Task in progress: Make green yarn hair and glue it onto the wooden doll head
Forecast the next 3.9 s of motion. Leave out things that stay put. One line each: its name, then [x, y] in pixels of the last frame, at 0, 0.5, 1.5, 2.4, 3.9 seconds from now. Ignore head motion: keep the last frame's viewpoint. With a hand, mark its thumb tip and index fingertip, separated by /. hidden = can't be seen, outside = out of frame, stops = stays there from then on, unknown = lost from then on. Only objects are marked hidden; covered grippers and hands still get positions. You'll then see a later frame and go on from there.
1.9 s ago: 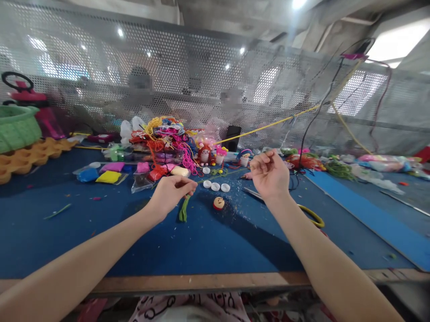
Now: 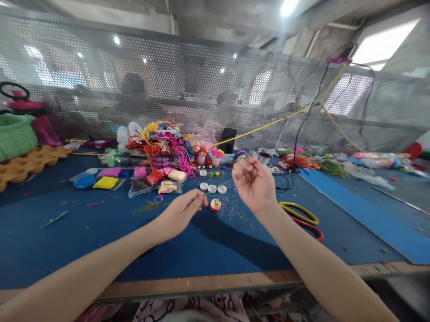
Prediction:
green yarn bundle: [182, 211] [181, 214] [198, 216] hidden [179, 219]
green yarn strand: [222, 188] [221, 178] [197, 225] [193, 225] [193, 222]
left hand: [203, 196]/[206, 207] [194, 186]/[195, 191] [204, 197]/[204, 194] [204, 196]/[201, 201] [202, 195]/[199, 198]
right hand: [248, 155]/[255, 162] [269, 148]/[272, 156] [203, 192]/[206, 202] [205, 200]/[204, 202] [204, 193]/[204, 197]

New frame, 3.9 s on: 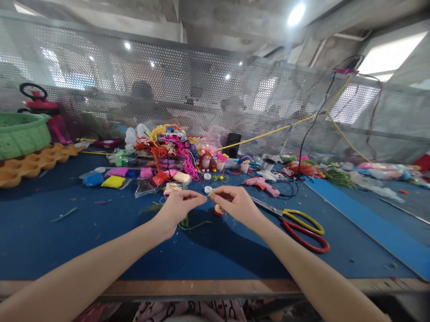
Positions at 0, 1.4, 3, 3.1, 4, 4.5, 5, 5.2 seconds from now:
green yarn bundle: [184, 221] hidden [176, 213] [176, 213] [176, 213] [185, 210] [190, 208] [189, 209]
red and yellow scissors: [292, 222] [278, 226] [275, 226] [274, 226] [277, 222] stops
green yarn strand: [198, 224] [195, 223] [194, 222] [194, 222] [194, 222] [196, 224] [211, 212] [243, 238]
left hand: [208, 198]/[205, 201] [202, 190]/[203, 192] [191, 182]/[192, 187] [190, 182]/[190, 187] [195, 185]/[197, 189] [206, 195]/[213, 193] [191, 204]/[186, 201] [188, 203]/[186, 206]
right hand: [209, 196]/[209, 200] [270, 232]/[281, 231] [280, 223]/[289, 232] [278, 218]/[283, 227] unknown

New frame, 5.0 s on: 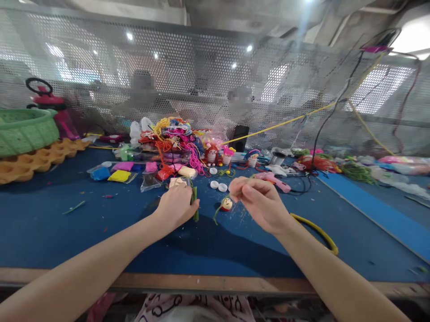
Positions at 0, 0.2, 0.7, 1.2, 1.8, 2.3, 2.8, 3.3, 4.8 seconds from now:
green yarn bundle: [196, 204] [195, 205] [200, 197] [202, 198] [211, 202] [215, 204] [218, 210] [218, 210] [219, 197]
green yarn strand: [218, 209] [255, 240] [242, 224] [236, 224] [225, 237] [227, 239] [229, 242] [230, 243] hidden
left hand: [197, 199]/[192, 197] [194, 199]/[192, 202] [197, 198]/[196, 202] [199, 198]/[199, 203] [219, 196]/[221, 193] [220, 199]/[218, 199] [221, 200]/[218, 206] [223, 204]/[223, 212] [203, 184]/[203, 200]
right hand: [244, 188]/[240, 196] [263, 200]/[254, 205] [240, 199]/[233, 200] [233, 197]/[226, 199] [222, 195]/[219, 200] [221, 197]/[221, 201] [220, 200]/[224, 202] [223, 197]/[220, 199] [226, 191]/[226, 194]

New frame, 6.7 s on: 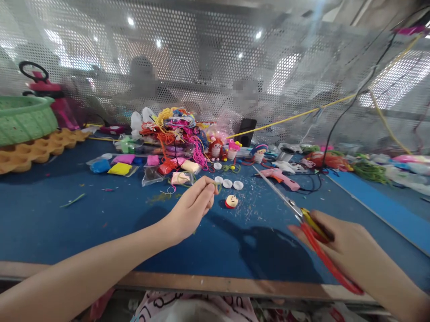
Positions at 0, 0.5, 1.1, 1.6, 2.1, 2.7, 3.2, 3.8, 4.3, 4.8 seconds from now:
green yarn bundle: [216, 189] [215, 186] hidden hidden [186, 214] [184, 213] [190, 211] [192, 215] [192, 216] [191, 211]
red and yellow scissors: [307, 224] [281, 238] [277, 236] [280, 237] [297, 222] [318, 233] stops
green yarn strand: hidden hidden hidden hidden hidden hidden hidden [231, 167] [219, 190] [260, 178]
left hand: [214, 184]/[215, 196] [212, 184]/[216, 194] [212, 187]/[217, 194] [214, 187]/[217, 195] [199, 178]/[203, 185] [201, 182]/[193, 184] [206, 189]/[203, 185] [206, 181]/[210, 179] [202, 172]/[203, 177] [208, 177]/[206, 181]
right hand: [295, 230]/[315, 241] [261, 253]/[287, 248] [260, 253]/[285, 247] [261, 249]/[284, 251] [296, 222]/[311, 231] [202, 213]/[206, 214] [289, 229]/[285, 227] [236, 155]/[237, 161] [220, 190]/[213, 190] [266, 153]/[262, 151]

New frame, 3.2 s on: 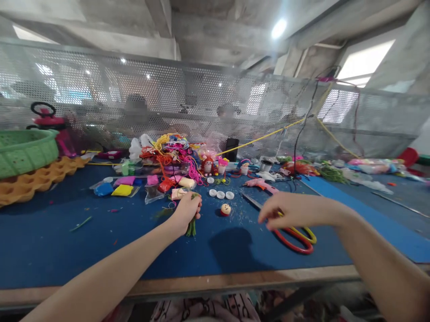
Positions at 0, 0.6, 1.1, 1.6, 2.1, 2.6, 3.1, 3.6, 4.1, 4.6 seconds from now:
green yarn bundle: [191, 221] [194, 224] [195, 224] [193, 220] [196, 226] [195, 226] [199, 227] [201, 226] [198, 227] [197, 227]
green yarn strand: hidden [222, 180] [214, 198] [244, 186] [225, 196] [219, 208] [216, 213] [218, 206] stops
left hand: [203, 200]/[201, 197] [203, 193]/[206, 191] [200, 185]/[201, 189] [205, 190]/[203, 193] [215, 195]/[217, 196] [211, 198]/[216, 196] [219, 199]/[221, 204] [219, 198]/[220, 207] [219, 198]/[215, 210] [216, 196]/[215, 205]
right hand: [270, 222]/[267, 222] [225, 170]/[227, 175] [216, 198]/[210, 199] [246, 166]/[243, 165] [229, 185]/[227, 172] [226, 188]/[225, 177] [221, 192]/[218, 181] [220, 194]/[215, 182] [219, 196]/[214, 185] [221, 196]/[219, 187]

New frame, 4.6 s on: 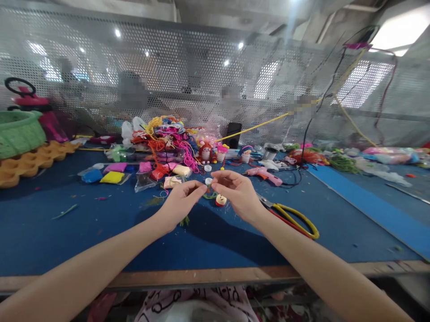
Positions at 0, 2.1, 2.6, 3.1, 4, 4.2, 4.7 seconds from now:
red and yellow scissors: [284, 215] hidden [277, 215] [284, 210] [264, 242] stops

